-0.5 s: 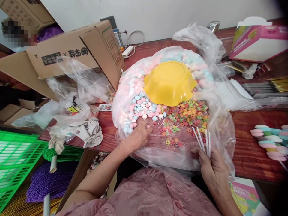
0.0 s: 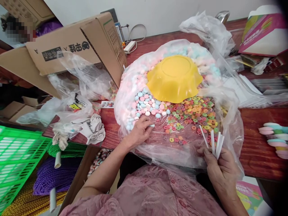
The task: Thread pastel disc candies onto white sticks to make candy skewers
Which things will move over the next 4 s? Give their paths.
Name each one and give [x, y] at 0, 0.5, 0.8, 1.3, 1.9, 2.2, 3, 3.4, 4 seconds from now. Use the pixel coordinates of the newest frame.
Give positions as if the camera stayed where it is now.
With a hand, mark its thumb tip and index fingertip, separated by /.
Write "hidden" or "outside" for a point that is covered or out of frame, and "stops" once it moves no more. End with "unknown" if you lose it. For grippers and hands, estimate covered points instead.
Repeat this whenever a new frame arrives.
bunch of white sticks: [213, 144] [189, 147] [192, 139] [184, 137] [179, 139] [181, 138] [202, 145] [243, 147] [229, 141]
blue and pink disc candy: [152, 125] [161, 130] [165, 129] [165, 129] [166, 125] [166, 125] [207, 138] [229, 144] [220, 141]
left hand: [153, 127]/[155, 127] [162, 131]/[160, 127] [166, 129]/[164, 125] [169, 129]/[166, 126] [169, 126]/[163, 118] [169, 128]/[165, 121] [189, 151]/[207, 146] [211, 135]/[218, 137] [183, 130]/[186, 131]
right hand: [205, 150]/[205, 150] [192, 156]/[189, 150] [190, 149]/[185, 143] [186, 146]/[180, 143] [184, 149]/[176, 143] [184, 149]/[177, 144] [194, 153]/[187, 147] [229, 153]/[225, 159] [222, 151]/[220, 161]

